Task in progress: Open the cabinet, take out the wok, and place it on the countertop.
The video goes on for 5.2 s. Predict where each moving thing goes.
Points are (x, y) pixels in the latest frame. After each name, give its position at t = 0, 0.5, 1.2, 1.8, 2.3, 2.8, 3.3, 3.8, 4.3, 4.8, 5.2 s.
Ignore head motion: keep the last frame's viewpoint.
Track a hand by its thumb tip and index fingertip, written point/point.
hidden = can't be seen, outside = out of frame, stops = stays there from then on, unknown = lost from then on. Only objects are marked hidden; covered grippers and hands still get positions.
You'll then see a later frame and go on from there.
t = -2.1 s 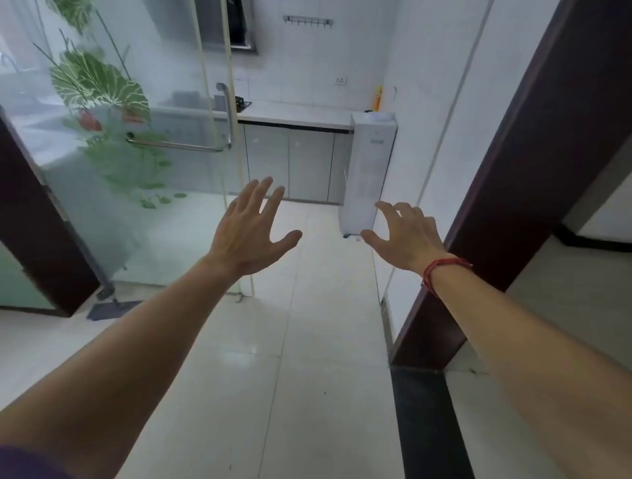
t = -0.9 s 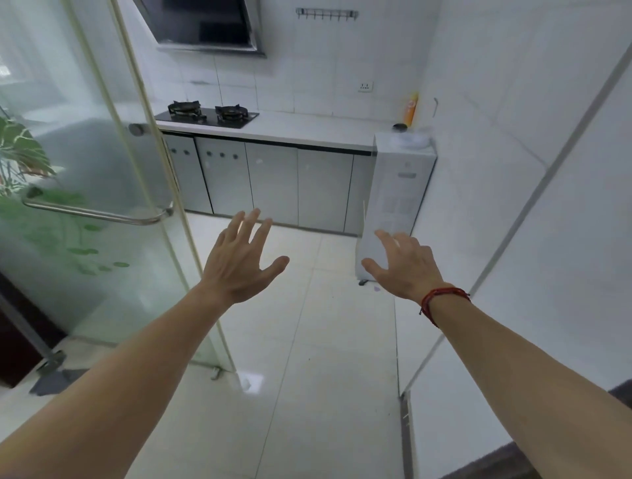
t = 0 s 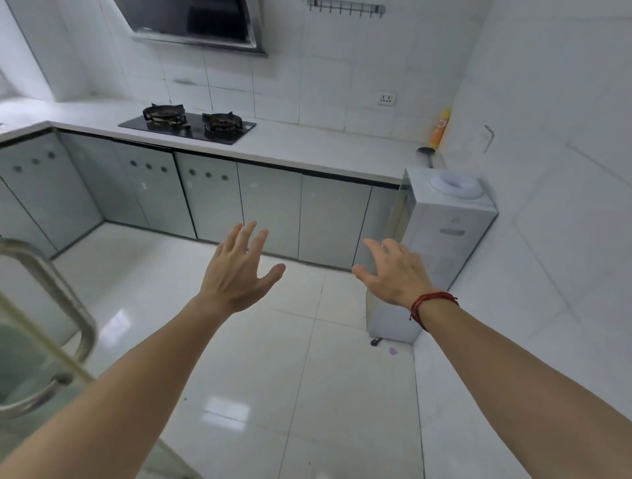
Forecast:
grey cabinet door with black frame: (271, 209) (271, 209) (271, 209) (271, 209) (271, 209) (271, 209) (271, 209) (263, 206) (264, 207) (260, 207) (251, 209)
grey cabinet door with black frame: (333, 221) (333, 221) (333, 221) (333, 221) (333, 221) (333, 221) (333, 221) (345, 220) (344, 220) (341, 215) (345, 221)
left hand: (282, 265)/(262, 234) (283, 186)/(268, 171) (285, 155)/(274, 146) (276, 140)/(272, 139) (277, 144)/(273, 146) (286, 151)/(278, 156) (290, 160)/(291, 164) (292, 162)/(294, 167) (291, 161)/(295, 168) (284, 173)/(286, 177) (269, 182)/(270, 183)
right hand: (355, 263)/(368, 237) (332, 192)/(339, 181) (325, 163)/(331, 156) (307, 150)/(315, 146) (305, 154)/(315, 152) (312, 158)/(320, 167) (311, 165)/(311, 175) (311, 166)/(311, 170) (311, 166)/(310, 174) (304, 179)/(306, 178) (310, 194)/(312, 192)

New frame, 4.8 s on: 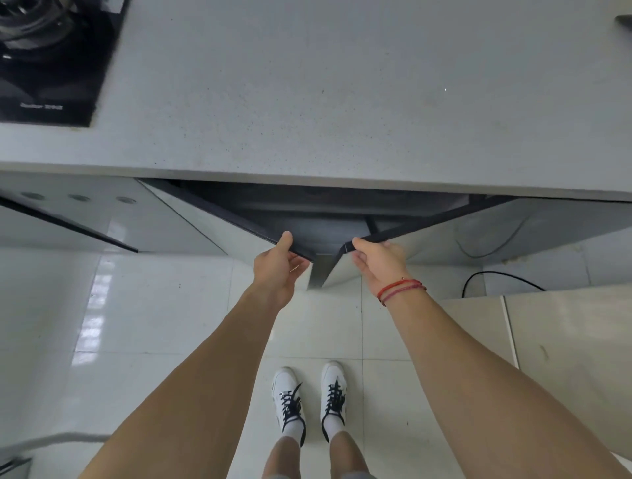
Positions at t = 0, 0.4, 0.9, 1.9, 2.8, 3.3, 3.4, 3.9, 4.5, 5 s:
grey cabinet door with black frame: (235, 233) (217, 250) (193, 270) (166, 270) (160, 278) stops
grey cabinet door with black frame: (413, 238) (426, 257) (434, 276) (449, 279) (460, 282) stops
left hand: (291, 236)/(300, 247) (260, 300)/(264, 307) (165, 355)/(162, 363) (166, 357)/(121, 353) (321, 290)/(275, 234) (339, 292)/(302, 238) (340, 292)/(306, 242) (338, 288)/(313, 266) (332, 256)/(320, 241) (327, 242)/(318, 225)
right hand: (353, 243)/(360, 245) (382, 307)/(391, 304) (461, 366)/(456, 358) (477, 379)/(511, 362) (439, 307)/(469, 272) (424, 294)/(450, 258) (421, 295)/(445, 262) (381, 281)/(398, 265) (358, 251)/(374, 241) (358, 227)/(370, 220)

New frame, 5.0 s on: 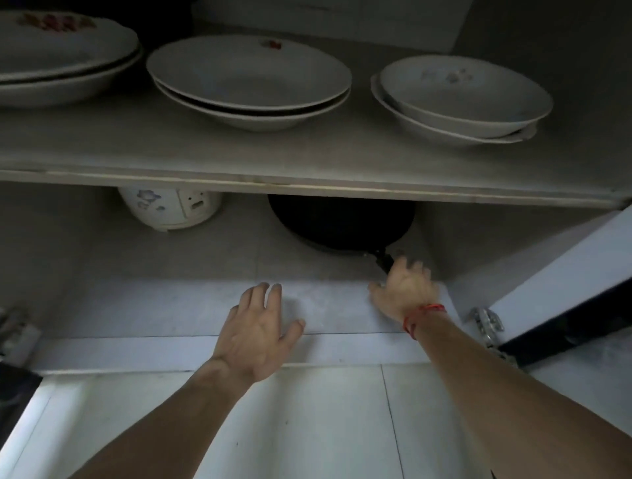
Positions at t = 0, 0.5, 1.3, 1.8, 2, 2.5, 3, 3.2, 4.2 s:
black wok with long handle: (342, 219) (336, 218) (316, 289) (251, 370) (238, 384) (247, 422) (217, 460) outside hidden
left hand: (300, 321)/(278, 282) (275, 334)/(264, 293) (213, 291)/(200, 274) (154, 285)/(127, 269) (112, 288)/(99, 297) (77, 329)/(77, 357) (18, 363)/(26, 397) outside unknown
right hand: (375, 283)/(398, 266) (370, 268)/(384, 266) (426, 329)/(438, 340) (419, 350)/(437, 360) (418, 350)/(432, 357) (416, 351)/(416, 336) (423, 377)/(419, 362) (456, 409)/(447, 389) unknown

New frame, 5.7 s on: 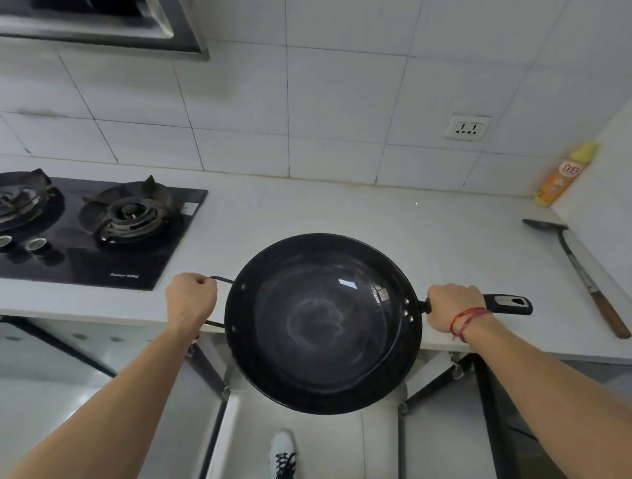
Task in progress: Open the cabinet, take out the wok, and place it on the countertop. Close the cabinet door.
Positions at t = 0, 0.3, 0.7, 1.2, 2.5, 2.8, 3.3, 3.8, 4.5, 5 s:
black wok with long handle: (323, 323) (315, 284) (313, 258) (313, 250) (313, 245) (316, 240) stops
left hand: (201, 290)/(205, 300) (214, 250)/(216, 255) (222, 226)/(223, 228) (229, 218)/(231, 225) (242, 216)/(242, 217) (270, 218)/(259, 202) (306, 228)/(284, 209) (287, 274)/(266, 244) (247, 440)/(237, 369) outside/(348, 419)
right hand: (430, 304)/(431, 303) (414, 269)/(413, 271) (402, 243)/(400, 245) (393, 237)/(394, 238) (390, 234)/(391, 227) (369, 217)/(379, 206) (359, 223)/(371, 204) (343, 266)/(357, 242) (355, 431)/(382, 383) outside

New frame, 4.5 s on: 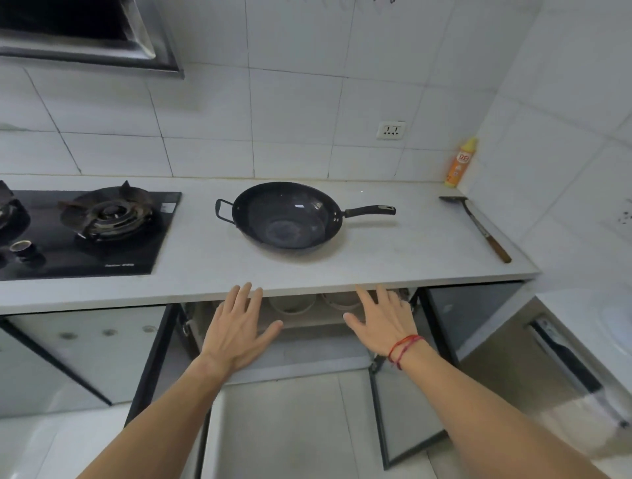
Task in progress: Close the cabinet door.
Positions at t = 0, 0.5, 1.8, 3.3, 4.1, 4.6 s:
grey cabinet door with black frame: (170, 360) (170, 360) (170, 360) (169, 398) (215, 367) (239, 343)
grey cabinet door with black frame: (407, 395) (407, 395) (400, 364) (388, 348) (380, 339) (372, 330)
left hand: (279, 320)/(258, 292) (360, 350)/(340, 319) (430, 410)/(460, 384) (163, 450)/(134, 437) (265, 373)/(262, 380) (295, 309)/(291, 320)
right hand: (348, 310)/(359, 284) (425, 362)/(436, 338) (461, 407)/(453, 396) (355, 360)/(355, 365) (339, 340)/(342, 342) (322, 298)/(334, 315)

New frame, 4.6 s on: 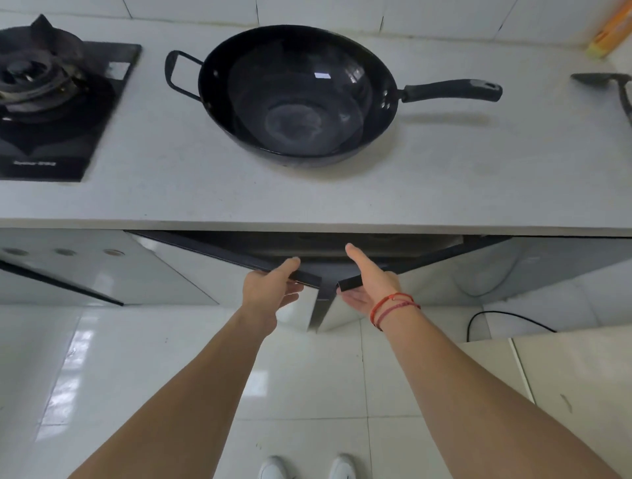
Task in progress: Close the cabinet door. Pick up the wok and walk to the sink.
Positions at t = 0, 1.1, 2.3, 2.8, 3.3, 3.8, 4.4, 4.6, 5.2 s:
black wok with long handle: (297, 94) (297, 94) (297, 94) (297, 94) (297, 94) (297, 94) (297, 94) (300, 108) (301, 123)
grey cabinet door with black frame: (235, 275) (231, 264) (252, 277) stops
grey cabinet door with black frame: (410, 273) (406, 267) (382, 277) stops
left hand: (297, 260)/(291, 272) (303, 213)/(298, 227) (266, 262)/(208, 203) (253, 307)/(167, 169) (205, 182)/(141, 111) (190, 66)/(155, 39) (196, 45)/(176, 49) (194, 45)/(175, 55) (183, 66)/(190, 63)
right hand: (343, 246)/(360, 270) (340, 212)/(349, 221) (424, 229)/(451, 192) (514, 218)/(530, 131) (471, 161)/(483, 97) (390, 80)/(401, 65) (405, 78)/(409, 54) (410, 79)/(416, 53) (408, 96)/(415, 96)

